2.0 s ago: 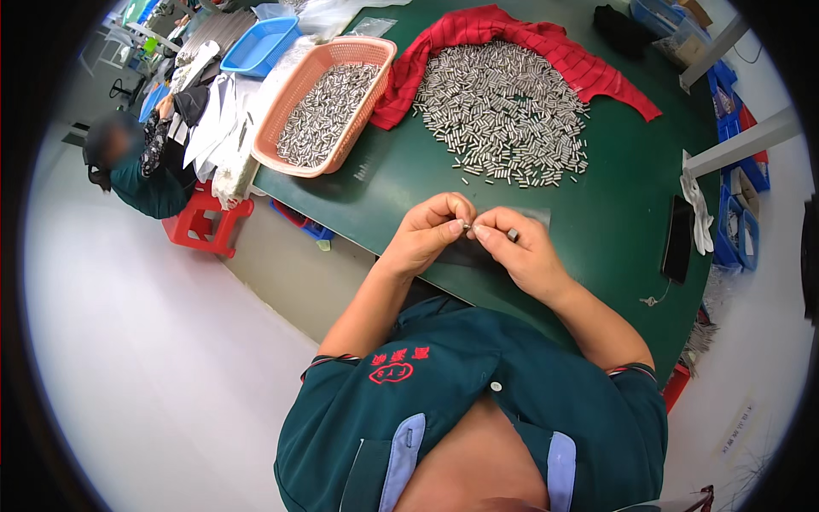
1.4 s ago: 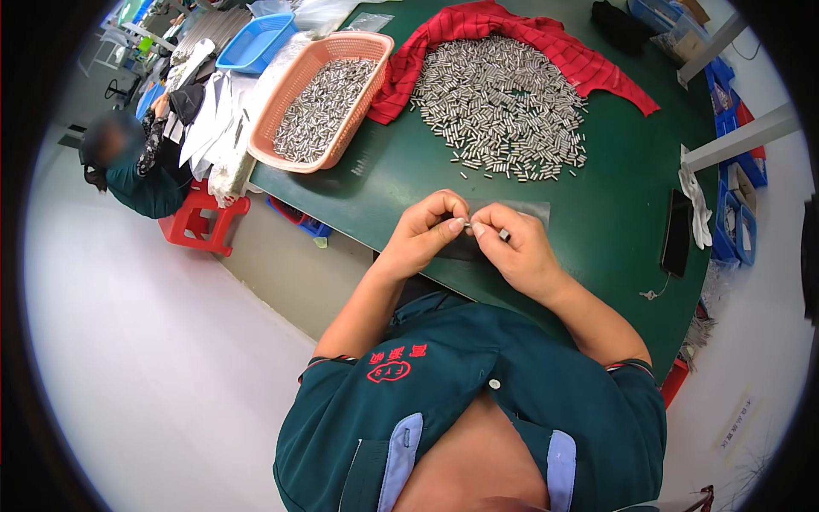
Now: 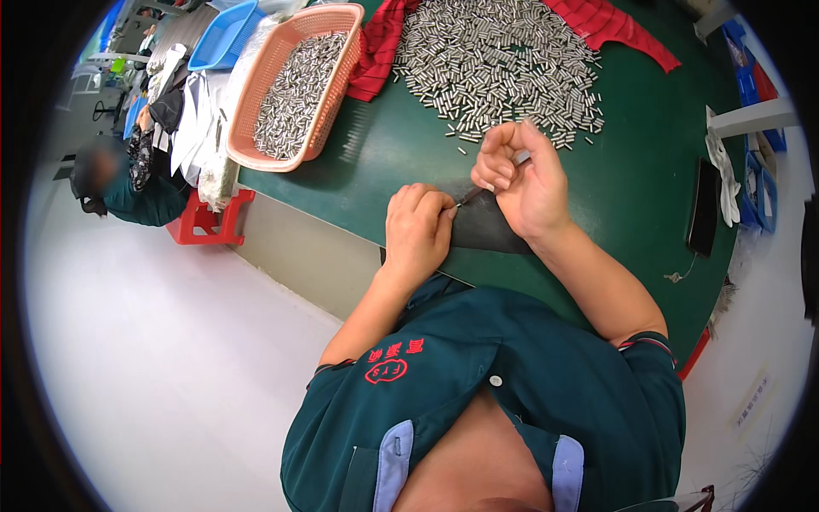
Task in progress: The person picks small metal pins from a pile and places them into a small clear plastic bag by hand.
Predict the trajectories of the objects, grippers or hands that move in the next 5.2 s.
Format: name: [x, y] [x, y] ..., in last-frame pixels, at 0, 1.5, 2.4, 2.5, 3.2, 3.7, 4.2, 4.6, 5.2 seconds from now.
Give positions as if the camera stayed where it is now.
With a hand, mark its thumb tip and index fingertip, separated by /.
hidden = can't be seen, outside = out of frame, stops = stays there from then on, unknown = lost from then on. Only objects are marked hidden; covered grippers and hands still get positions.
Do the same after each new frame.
slim metal hand tool: [493, 178] [486, 185] [484, 213] [484, 213] [506, 188] [544, 148] [523, 165] [502, 188] [497, 194]
small metal pin: [457, 206] [458, 206] [439, 216] [439, 216] hidden hidden hidden hidden hidden
small metal pin: [461, 150] [461, 150] [461, 150] [461, 150] [460, 149] [459, 149] [450, 166] [450, 189] [454, 191]
left hand: [448, 210]/[448, 206] [450, 210]/[448, 208] [434, 216]/[434, 213] [434, 217]/[434, 213] [290, 129]/[282, 124] [457, 153]/[457, 143] [445, 164]/[447, 157] [442, 187]/[444, 177] [447, 187]/[448, 177]
right hand: [530, 120]/[492, 150] [506, 139]/[480, 174] [450, 216]/[452, 216] [451, 216]/[453, 216] [469, 187]/[464, 193] [507, 134]/[497, 146] [481, 161]/[477, 164] [463, 188]/[465, 185] [466, 188]/[469, 185]

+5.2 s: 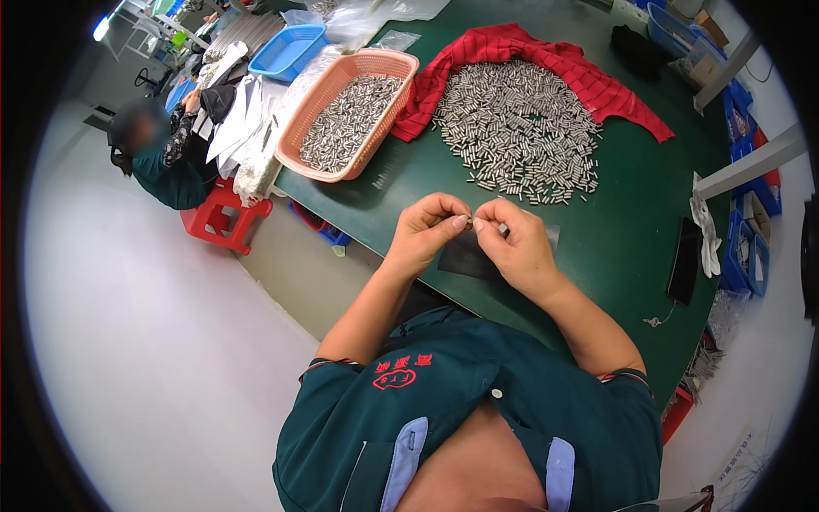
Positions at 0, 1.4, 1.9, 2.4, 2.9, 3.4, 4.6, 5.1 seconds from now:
slim metal hand tool: [503, 230] [519, 217] [510, 213] [509, 212] [505, 216] [497, 226] [493, 233] [542, 192]
small metal pin: [470, 220] [470, 234] [471, 235] [473, 234] [472, 235] [475, 235] [450, 224] hidden
left hand: [463, 220]/[465, 213] [463, 236]/[459, 229] [462, 240]/[459, 235] [462, 241]/[459, 237] [462, 242]/[460, 239] [463, 239]/[460, 237] [437, 220]/[434, 218] [429, 169]/[426, 162]
right hand: [479, 221]/[481, 220] [554, 166]/[508, 187] [550, 170]/[513, 187] [543, 170]/[509, 188] [531, 177]/[503, 199] [510, 192]/[492, 217] [471, 230]/[467, 233] [512, 182]/[501, 191]

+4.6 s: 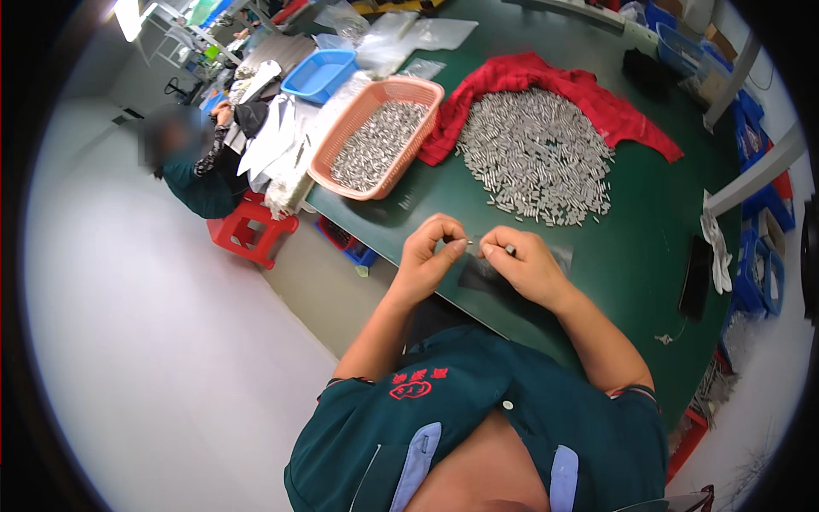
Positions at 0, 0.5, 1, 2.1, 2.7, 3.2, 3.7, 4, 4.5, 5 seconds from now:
slim metal hand tool: [509, 251] [555, 212] [550, 220] [513, 249] [526, 229] [519, 231] [518, 231] [514, 234] [508, 238] [524, 236]
small metal pin: hidden hidden [490, 206] [486, 241] [484, 251] [483, 252] [482, 253] [482, 254] [484, 251] [476, 244]
left hand: [458, 238]/[455, 236] [451, 192]/[449, 185] [485, 205]/[482, 199] [482, 241]/[480, 237] [476, 252]/[473, 251] unknown
right hand: [489, 247]/[486, 251] [527, 203]/[517, 212] [527, 205]/[518, 213] [493, 241]/[494, 242] [558, 192]/[532, 209] [548, 194]/[525, 210] [544, 196]/[522, 212] [537, 203]/[517, 223] [524, 213]/[504, 235] [501, 230]/[497, 236]

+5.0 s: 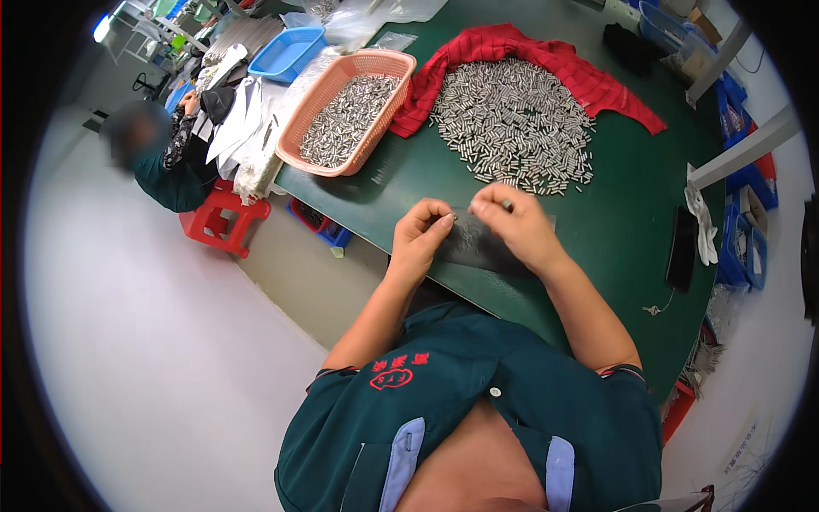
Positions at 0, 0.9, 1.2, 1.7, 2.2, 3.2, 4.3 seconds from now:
slim metal hand tool: [505, 206] [490, 225] [495, 219] [508, 214] [508, 211] [545, 184] [506, 211]
small metal pin: [454, 216] [458, 223] [462, 219] [476, 205] [472, 206] hidden hidden
small metal pin: hidden hidden hidden hidden hidden [469, 172] [467, 203]
left hand: [450, 221]/[449, 216] [451, 223]/[450, 218] [455, 221]/[453, 217] [450, 209]/[455, 205] [462, 210]/[458, 207] [464, 174]/[464, 167] [460, 206]/[462, 200]
right hand: [481, 200]/[477, 207] [468, 223]/[467, 226] [471, 219]/[469, 224] [484, 201]/[475, 213] [478, 203]/[471, 212] [519, 167]/[509, 178] [475, 206]/[474, 208]

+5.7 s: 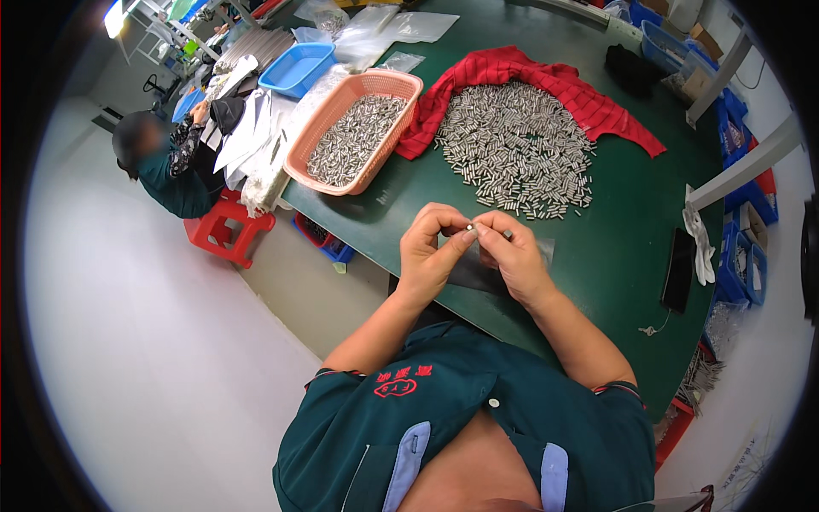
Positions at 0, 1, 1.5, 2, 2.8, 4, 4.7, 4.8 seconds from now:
slim metal hand tool: [505, 237] [507, 228] [502, 228] [501, 227] [493, 234] [487, 245] [544, 204] [544, 205]
small metal pin: [470, 228] [465, 248] [465, 249] [465, 249] [466, 248] [455, 246] hidden hidden
left hand: [472, 234]/[465, 225] [458, 251]/[456, 246] [459, 252]/[456, 248] [458, 252]/[456, 248] [459, 250]/[456, 246] [450, 246]/[446, 245] [448, 194]/[448, 188] [467, 202]/[466, 196]
right hand: [480, 228]/[471, 231] [545, 187]/[509, 201] [535, 188]/[505, 201] [530, 188]/[504, 201] [512, 201]/[485, 222] [465, 245]/[463, 251] [518, 190]/[509, 200] [520, 189]/[511, 199]

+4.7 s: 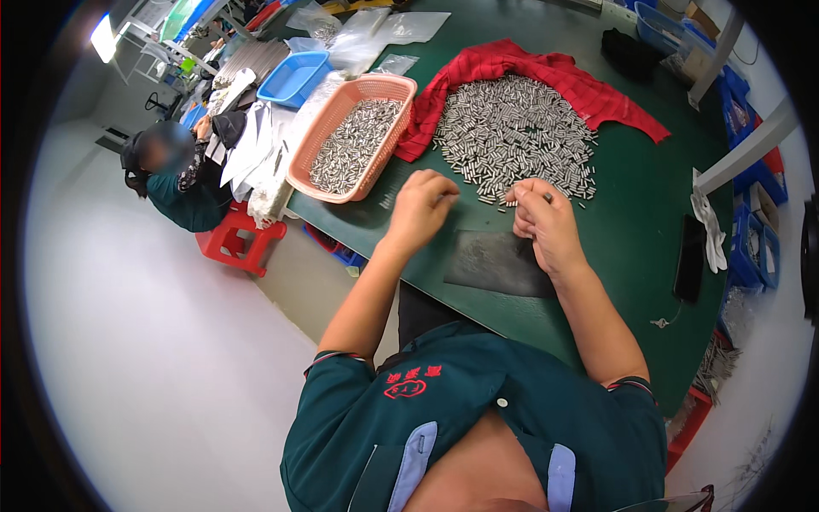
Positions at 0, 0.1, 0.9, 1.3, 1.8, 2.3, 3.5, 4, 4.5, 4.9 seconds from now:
slim metal hand tool: [545, 201] [546, 202] [538, 207] [508, 231] [500, 239] [499, 240] [509, 233] [509, 231] [515, 239] [510, 226]
small metal pin: hidden hidden [470, 193] [471, 225] [472, 235] [470, 235] [475, 228] [477, 223] [465, 246] [471, 251]
left hand: [450, 196]/[449, 190] [469, 202]/[469, 196] [468, 199]/[466, 196] [465, 225]/[466, 222] [466, 233]/[465, 230] [465, 234]/[464, 231] [466, 228]/[467, 225] [471, 229]/[470, 224] [460, 247]/[459, 239] [463, 256]/[462, 249]
right hand: [518, 189]/[510, 199] [520, 187]/[511, 198] [511, 196]/[503, 204] [480, 225]/[479, 228] [479, 234]/[481, 237] [477, 235]/[478, 237] [483, 224]/[479, 229] [482, 222]/[475, 229] [524, 187]/[498, 203] [543, 183]/[505, 200]

